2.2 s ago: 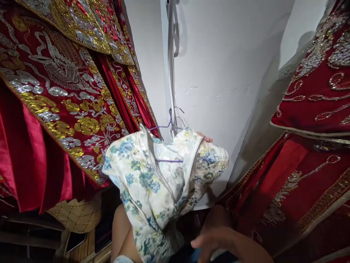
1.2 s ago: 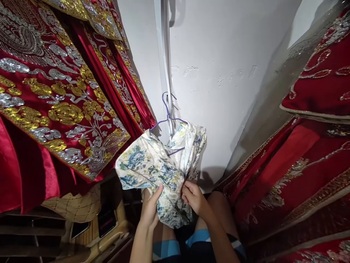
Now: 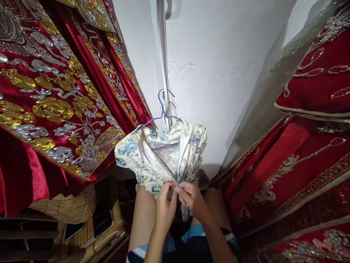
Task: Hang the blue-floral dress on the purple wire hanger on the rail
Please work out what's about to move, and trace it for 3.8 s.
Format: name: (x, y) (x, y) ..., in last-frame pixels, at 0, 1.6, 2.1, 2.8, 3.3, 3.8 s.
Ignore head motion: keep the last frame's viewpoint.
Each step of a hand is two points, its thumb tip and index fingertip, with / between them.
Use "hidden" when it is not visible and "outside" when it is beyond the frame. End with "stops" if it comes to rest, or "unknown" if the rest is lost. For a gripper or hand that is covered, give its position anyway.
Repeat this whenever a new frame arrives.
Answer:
blue-floral dress: (163, 167) (170, 164) (178, 159) (178, 174) (180, 202) (174, 184)
purple wire hanger: (164, 121) (164, 121) (163, 121) (168, 127) stops
left hand: (176, 189)/(176, 193) (160, 129)/(161, 131) (117, 153)/(120, 157) (154, 171)/(156, 171) (182, 176)/(184, 174) (157, 190)/(143, 198)
right hand: (175, 187)/(175, 197) (170, 142)/(173, 147) (176, 170)/(176, 173) (182, 178)/(187, 187) (188, 163)/(176, 181) (185, 153)/(183, 149)

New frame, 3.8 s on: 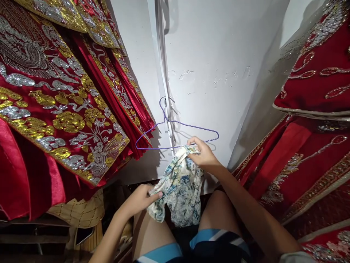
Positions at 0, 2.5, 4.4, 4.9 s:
blue-floral dress: (179, 186) (181, 159) (164, 173) (168, 165)
purple wire hanger: (171, 130) (163, 109) (171, 122) (173, 123)
left hand: (163, 193)/(150, 200) (144, 151)/(131, 134) unknown
right hand: (189, 156)/(187, 151) (224, 108)/(214, 111) (182, 181)/(186, 191) (180, 186)/(182, 195)

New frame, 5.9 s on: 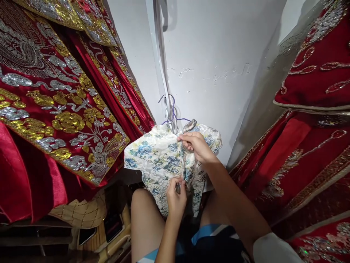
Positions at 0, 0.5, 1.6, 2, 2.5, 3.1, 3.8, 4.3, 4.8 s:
blue-floral dress: (170, 162) (172, 159) (182, 162) (191, 179) (192, 210) (177, 184) (172, 178) (178, 167) (183, 169)
purple wire hanger: (174, 119) (174, 119) (169, 124) (168, 130) (168, 130) (168, 130) (181, 128) (175, 121) (172, 121)
right hand: (178, 135)/(178, 141) (178, 132)/(177, 135) (183, 171)/(184, 177) (200, 182)/(206, 190) (191, 191)/(183, 189) (180, 141)/(175, 141) (192, 148)/(199, 153) (208, 137)/(212, 124) unknown

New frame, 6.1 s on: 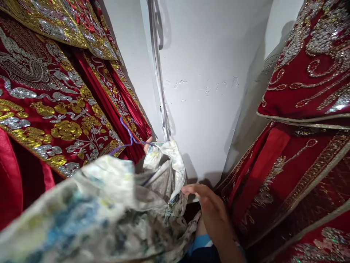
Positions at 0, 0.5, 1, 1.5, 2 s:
blue-floral dress: (115, 212) (152, 187) (160, 183) (161, 182) (167, 171)
right hand: (201, 201)/(186, 194) (197, 187)/(190, 196) (178, 190)/(177, 192) (179, 189)/(180, 198) (173, 187)/(173, 197)

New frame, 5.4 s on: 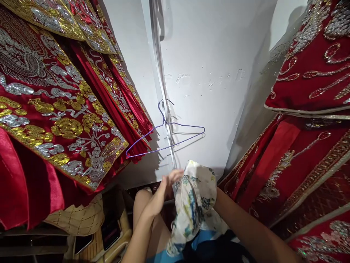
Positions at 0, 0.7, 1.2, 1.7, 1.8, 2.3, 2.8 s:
blue-floral dress: hidden (188, 194) (169, 182) (171, 181) (170, 181) (171, 182) (174, 175)
purple wire hanger: (166, 134) (166, 134) (166, 134) (170, 134) (171, 134) (174, 132) (169, 126)
left hand: (166, 176)/(182, 175) (179, 201)/(175, 198) (147, 188)/(145, 187) (141, 173)/(142, 172) (146, 163)/(147, 165) (145, 142)/(145, 146) (146, 138)/(154, 142)

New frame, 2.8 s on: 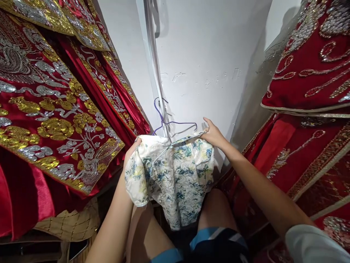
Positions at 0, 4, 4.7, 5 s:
blue-floral dress: (172, 175) (162, 176) (165, 179) (165, 177)
purple wire hanger: (166, 126) (164, 117) (169, 129) (169, 129)
left hand: (143, 138)/(151, 142) (143, 188)/(147, 180) (164, 196)/(160, 189) (167, 198)/(161, 190)
right hand: (198, 137)/(203, 118) (203, 130)/(198, 135) (213, 168)/(210, 171) (177, 196)/(179, 206)

